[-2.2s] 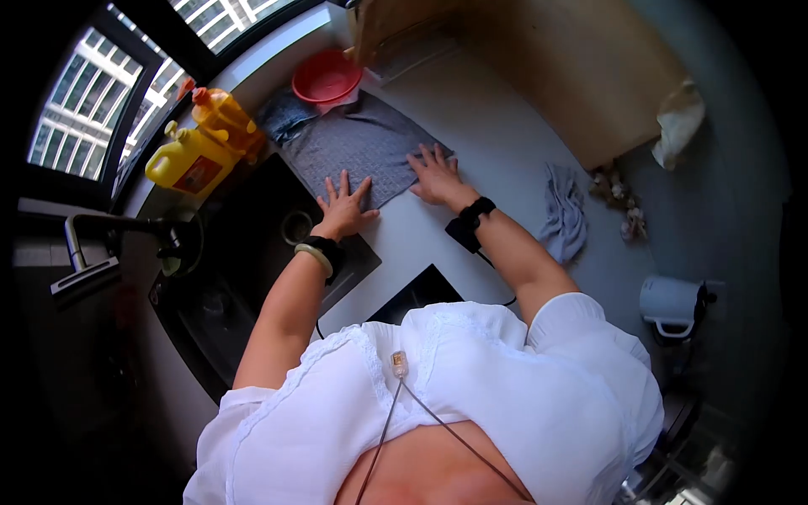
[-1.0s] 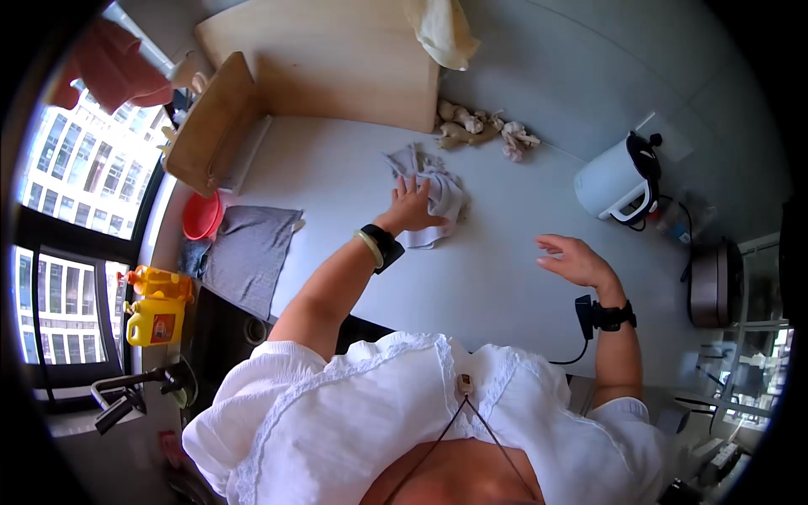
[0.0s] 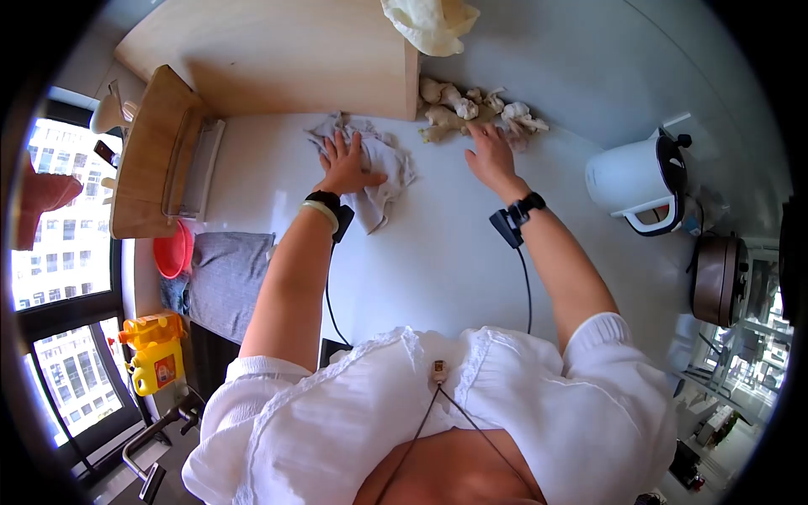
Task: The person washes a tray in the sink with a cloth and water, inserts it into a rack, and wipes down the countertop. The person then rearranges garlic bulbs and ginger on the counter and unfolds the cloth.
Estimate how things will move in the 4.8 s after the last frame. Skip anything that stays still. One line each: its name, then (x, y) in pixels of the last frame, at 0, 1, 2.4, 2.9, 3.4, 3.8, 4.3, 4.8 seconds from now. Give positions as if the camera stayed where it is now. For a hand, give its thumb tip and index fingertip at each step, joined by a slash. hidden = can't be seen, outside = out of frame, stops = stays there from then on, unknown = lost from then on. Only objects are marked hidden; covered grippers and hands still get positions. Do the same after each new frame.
left hand: (383, 183)/(352, 135) (406, 187)/(393, 150) outside unknown
right hand: (470, 150)/(471, 126) (622, 287)/(625, 279) unknown

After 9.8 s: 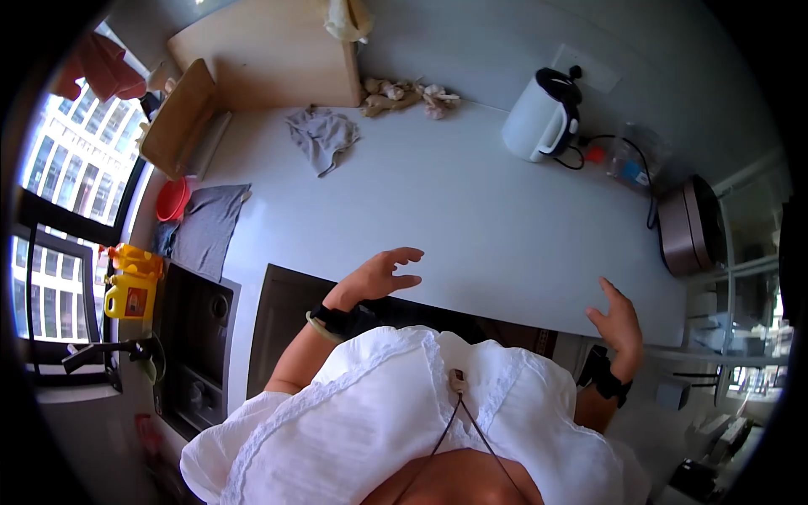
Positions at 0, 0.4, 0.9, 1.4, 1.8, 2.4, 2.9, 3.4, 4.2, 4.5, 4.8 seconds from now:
light gray wiping cloth: (323, 136) (323, 136) (333, 139) (342, 146) (359, 171) (404, 222) stops
ginger root: (385, 104) (385, 104) (385, 104) (385, 104) (385, 104) (385, 104) (385, 104) (389, 102) (401, 91) (388, 111) (387, 116)
left hand: (417, 279)/(422, 255) (355, 199)/(352, 180) (334, 132)/(317, 115) (346, 132)/(329, 112) (368, 169)/(360, 140) (416, 238)/(422, 197) (401, 167)/(402, 153) (373, 119)/(368, 107) (388, 108)/(380, 115) (370, 131)/(367, 120) (369, 139)/(367, 125)
right hand: (592, 312)/(604, 279) (548, 268)/(557, 236) (492, 234)/(504, 205) (482, 221)/(488, 198) (475, 221)/(480, 199) (485, 242)/(487, 217) (461, 162)/(465, 149) (440, 167)/(445, 158) (448, 177)/(452, 168) (448, 180)/(452, 171) (442, 178)/(446, 169)

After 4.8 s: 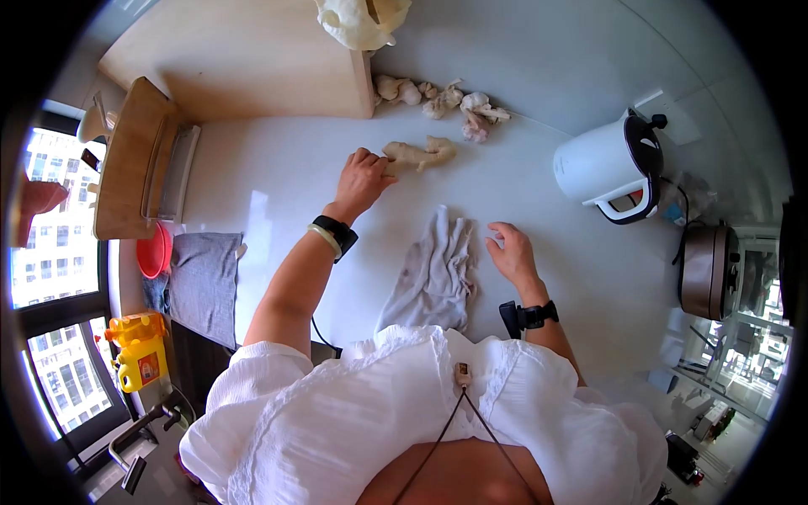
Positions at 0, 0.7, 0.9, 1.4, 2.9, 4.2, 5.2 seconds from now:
ginger root: (419, 153) (323, 135) stops
large cream garlic bulb: (388, 88) (388, 88) (388, 88) (388, 88) (322, 118) stops
pinkish garlic bulb: (408, 92) (408, 92) (408, 92) (408, 92) (408, 92) (312, 133) (297, 117)
left hand: (393, 181)/(389, 161) (297, 161)/(293, 143) (300, 158)/(295, 134) (396, 103)/(391, 85) (399, 127)/(398, 103) (333, 133)/(301, 132) (359, 115)/(352, 103)
right hand: (488, 241)/(492, 227) (485, 237)/(487, 222) (466, 246)/(466, 230) (470, 254)/(470, 240) (479, 248)/(479, 233) stops

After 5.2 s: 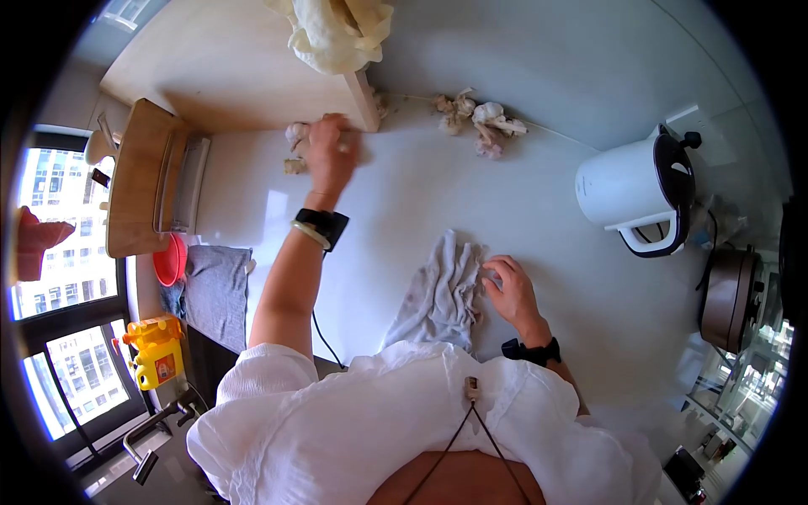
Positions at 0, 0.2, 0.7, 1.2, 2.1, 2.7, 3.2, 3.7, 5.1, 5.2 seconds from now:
cream garlic bulb: hidden hidden hidden (358, 133) (328, 162) hidden hidden hidden (346, 153) (346, 153)
small papery garlic bulb: (451, 124) (451, 124) (451, 124) (451, 124) (451, 124) (451, 124) (451, 124) (451, 124) (420, 141) (380, 152)
left hand: (357, 135)/(348, 123) (401, 127)/(400, 114) (398, 108)/(395, 105) (370, 155)/(375, 135) (342, 174)/(320, 150) (379, 165)/(376, 146) (397, 111)/(392, 102) (403, 100)/(400, 89) (430, 154)/(414, 130) (390, 164)/(372, 142)

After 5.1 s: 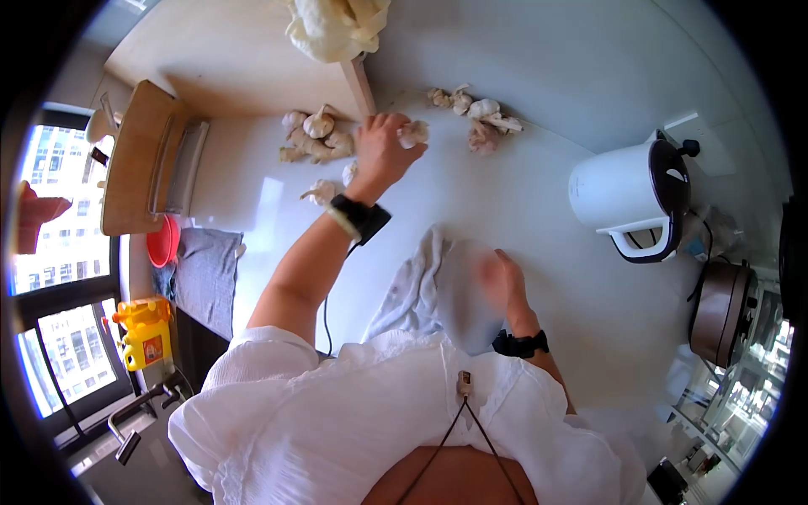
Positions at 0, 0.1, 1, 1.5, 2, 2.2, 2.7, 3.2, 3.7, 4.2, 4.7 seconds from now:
small papery garlic bulb: (413, 133) (372, 142) (329, 167) stops
small tan garlic bulb: (439, 97) (439, 97) (439, 97) (437, 103) (329, 149) stops
small stemmed garlic bulb: (461, 102) (461, 102) (461, 102) (461, 102) (461, 102) (461, 102) (459, 100) (324, 141) (308, 146) (320, 144) (320, 144)
left hand: (422, 146)/(407, 122) (382, 154)/(366, 132) (434, 123)/(426, 94) (440, 115)/(427, 97) (335, 154)/(323, 138) (395, 132)/(383, 110) (452, 111)/(464, 95) (334, 143)/(325, 128) (319, 141)/(301, 131) (493, 130)/(495, 110) (501, 109)/(504, 104)

